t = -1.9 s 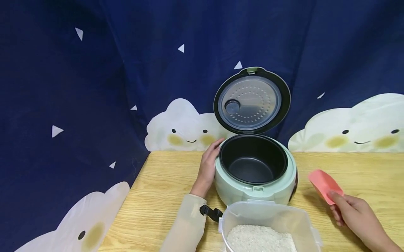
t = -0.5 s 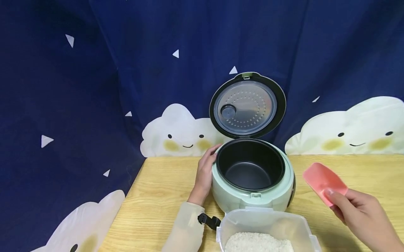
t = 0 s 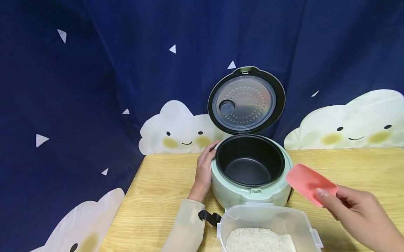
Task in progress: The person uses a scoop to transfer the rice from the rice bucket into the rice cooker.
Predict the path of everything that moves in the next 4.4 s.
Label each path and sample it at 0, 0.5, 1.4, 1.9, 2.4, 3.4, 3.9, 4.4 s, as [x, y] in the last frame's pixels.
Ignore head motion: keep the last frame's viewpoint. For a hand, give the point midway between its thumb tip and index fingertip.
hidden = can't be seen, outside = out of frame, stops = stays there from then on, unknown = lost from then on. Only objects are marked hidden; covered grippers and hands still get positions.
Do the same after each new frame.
pink plastic scoop: [312, 185] [302, 199] [277, 226] [275, 231] [271, 232] [257, 230] [254, 232] [254, 232]
right hand: [324, 200] [316, 202] [291, 231] [292, 234] [288, 236] [273, 242] [271, 248] [273, 250]

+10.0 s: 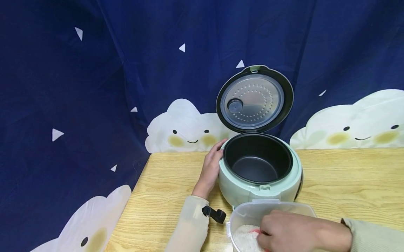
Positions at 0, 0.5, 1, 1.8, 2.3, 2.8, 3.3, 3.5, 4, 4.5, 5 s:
pink plastic scoop: [256, 233] [256, 235] [255, 237] hidden hidden [257, 236] [258, 232] [259, 231] [261, 229] [260, 225] [261, 216]

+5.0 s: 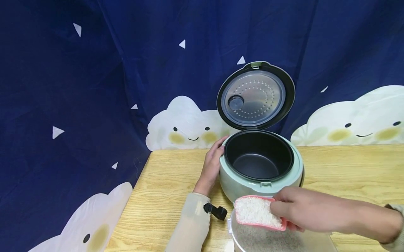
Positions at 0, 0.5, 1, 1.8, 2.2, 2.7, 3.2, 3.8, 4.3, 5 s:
pink plastic scoop: [262, 213] [272, 187] [278, 160] [275, 147] [276, 146] [277, 142] [274, 135] [273, 139] [274, 142] [276, 177]
right hand: [281, 216] [290, 197] [298, 171] [295, 158] [292, 157] [293, 149] [289, 144] [289, 148] [292, 151] [294, 183]

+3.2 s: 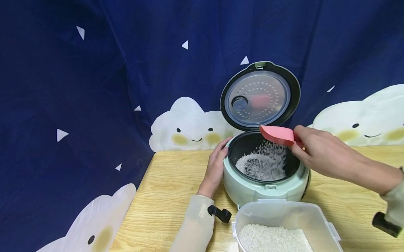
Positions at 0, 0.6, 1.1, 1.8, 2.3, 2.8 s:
pink plastic scoop: [279, 136] [278, 140] [279, 144] [282, 179] [284, 207] [290, 218]
right hand: [294, 145] [295, 149] [298, 153] [300, 185] [304, 211] [308, 222]

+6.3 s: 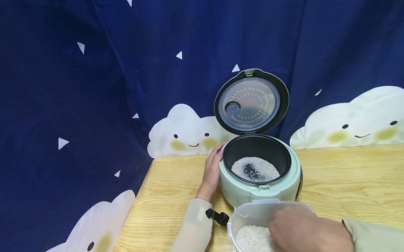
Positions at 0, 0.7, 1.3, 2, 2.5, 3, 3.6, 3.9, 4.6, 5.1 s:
right hand: [284, 239] [278, 241] [275, 246] [272, 248] unknown

